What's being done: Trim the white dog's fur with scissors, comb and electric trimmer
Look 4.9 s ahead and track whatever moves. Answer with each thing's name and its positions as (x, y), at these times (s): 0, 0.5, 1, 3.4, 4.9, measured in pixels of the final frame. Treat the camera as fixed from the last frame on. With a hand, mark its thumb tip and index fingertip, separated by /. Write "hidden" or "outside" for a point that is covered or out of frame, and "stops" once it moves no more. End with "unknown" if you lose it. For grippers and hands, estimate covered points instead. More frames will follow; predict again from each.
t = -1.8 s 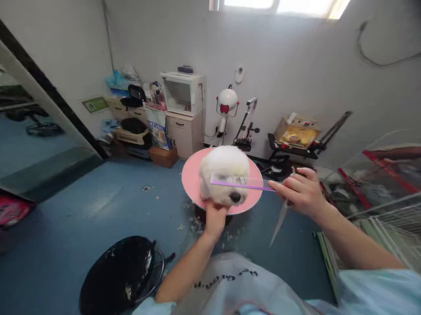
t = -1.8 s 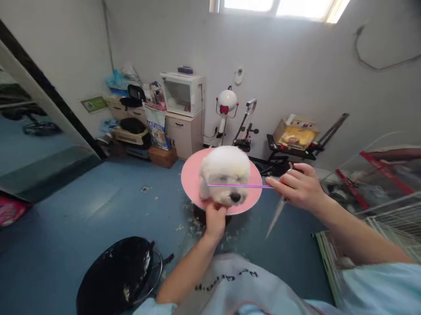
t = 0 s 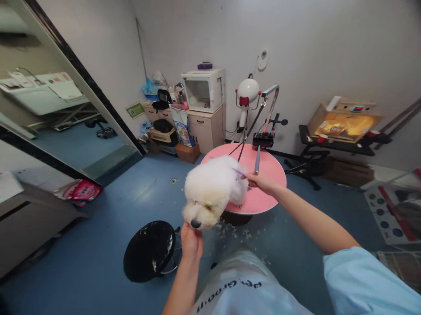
purple comb: (239, 173) (225, 169) (257, 167) hidden (258, 197)
silver grooming scissors: (257, 164) (260, 170) (287, 186) hidden (245, 216)
fluffy white dog: (214, 189) (217, 185) (226, 182) (231, 174) (227, 171)
left hand: (197, 215)/(195, 210) (205, 214)/(197, 208) (234, 212)/(223, 210) (228, 181)/(237, 175) (226, 179)/(235, 172)
right hand: (247, 169)/(245, 173) (252, 171)/(253, 179) (265, 185)/(263, 187) unknown

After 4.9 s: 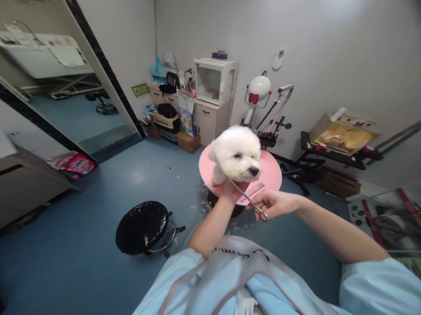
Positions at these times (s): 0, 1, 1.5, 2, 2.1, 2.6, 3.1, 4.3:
silver grooming scissors: (247, 198) (237, 191) (231, 183) (224, 194) (228, 204) (242, 201) (232, 172) (236, 176)
fluffy white dog: (235, 157) (238, 158) (233, 154) (229, 150) (228, 149) (243, 152) (253, 151) (259, 153)
right hand: (263, 219)/(247, 213) (247, 213)/(237, 207) (237, 203)/(227, 196) (229, 216)/(224, 208) (231, 224)/(226, 216) (234, 211)/(237, 205) (221, 182)/(223, 175) (230, 182)/(232, 176)

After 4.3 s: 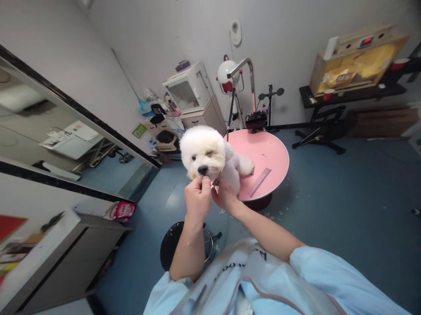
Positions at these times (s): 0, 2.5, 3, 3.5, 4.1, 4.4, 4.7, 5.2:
silver grooming scissors: (216, 182) hidden hidden (214, 184) (209, 171) stops
fluffy white dog: (213, 158) (222, 154) (221, 153) (215, 155) (189, 166) (186, 172) (196, 166) (185, 174)
left hand: (206, 177)/(210, 189) (200, 162)/(201, 174) (198, 162)/(198, 175) (197, 158)/(195, 170) (184, 152)/(180, 160) (185, 150)/(185, 158) (190, 136)/(194, 144) (186, 148)/(182, 151)

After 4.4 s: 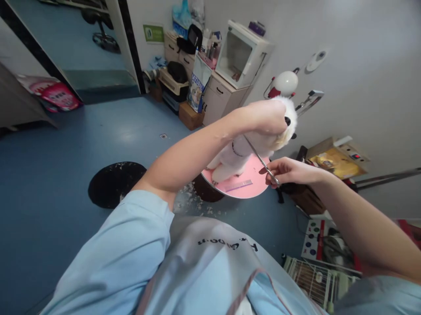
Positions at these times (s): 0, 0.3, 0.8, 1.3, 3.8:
silver grooming scissors: (261, 161) (261, 159) (258, 159) (253, 158) hidden
left hand: (276, 127)/(270, 133) (284, 117)/(275, 127) (279, 126)/(280, 127) (284, 128)/(283, 132) (232, 160)/(229, 163)
right hand: (272, 182)/(260, 177) (270, 180)/(258, 175) (259, 176)/(252, 170) (250, 175)/(245, 167) unknown

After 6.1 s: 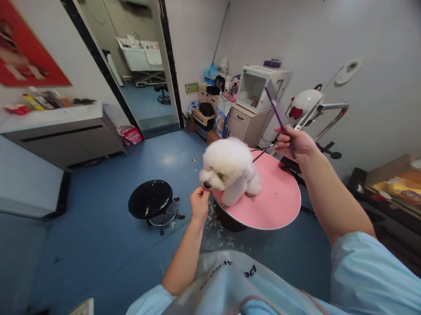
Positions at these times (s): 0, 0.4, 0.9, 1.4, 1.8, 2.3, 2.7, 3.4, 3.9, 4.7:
purple comb: (276, 109) (282, 196) (254, 124) (257, 164) (265, 213) (250, 209) stops
silver grooming scissors: (291, 146) (301, 202) (278, 138) (276, 159) (268, 210) (254, 179) (252, 176) (253, 158) (255, 153) (244, 149)
fluffy white dog: (230, 169) (231, 171) (229, 168) (229, 168) (230, 165) (227, 164) (224, 161) (218, 162) stops
right hand: (278, 130)/(273, 138) (283, 197)/(281, 202) (258, 143)/(258, 148) (266, 165)/(263, 170) (264, 210)/(265, 218) (244, 199)/(246, 194) (250, 198)/(249, 192) (261, 182)/(265, 179) (267, 173)/(266, 172) (263, 159)/(263, 156)

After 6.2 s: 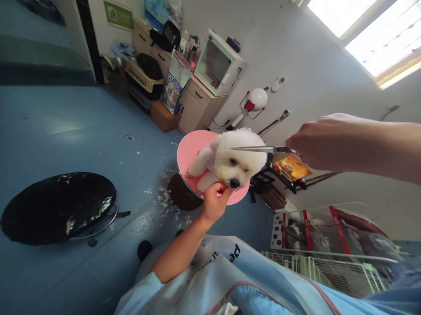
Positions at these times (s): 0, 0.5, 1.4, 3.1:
silver grooming scissors: (268, 150) (277, 146) (266, 142) (247, 200)
fluffy white dog: (232, 159) (229, 161) (232, 165) (245, 164)
left hand: (233, 186)/(227, 197) (231, 188)/(224, 200) (226, 195)/(222, 205) (245, 190)/(240, 197)
right hand: (302, 161)/(304, 158) (292, 155)/(304, 152) (282, 149)/(292, 149) (248, 214)/(247, 209)

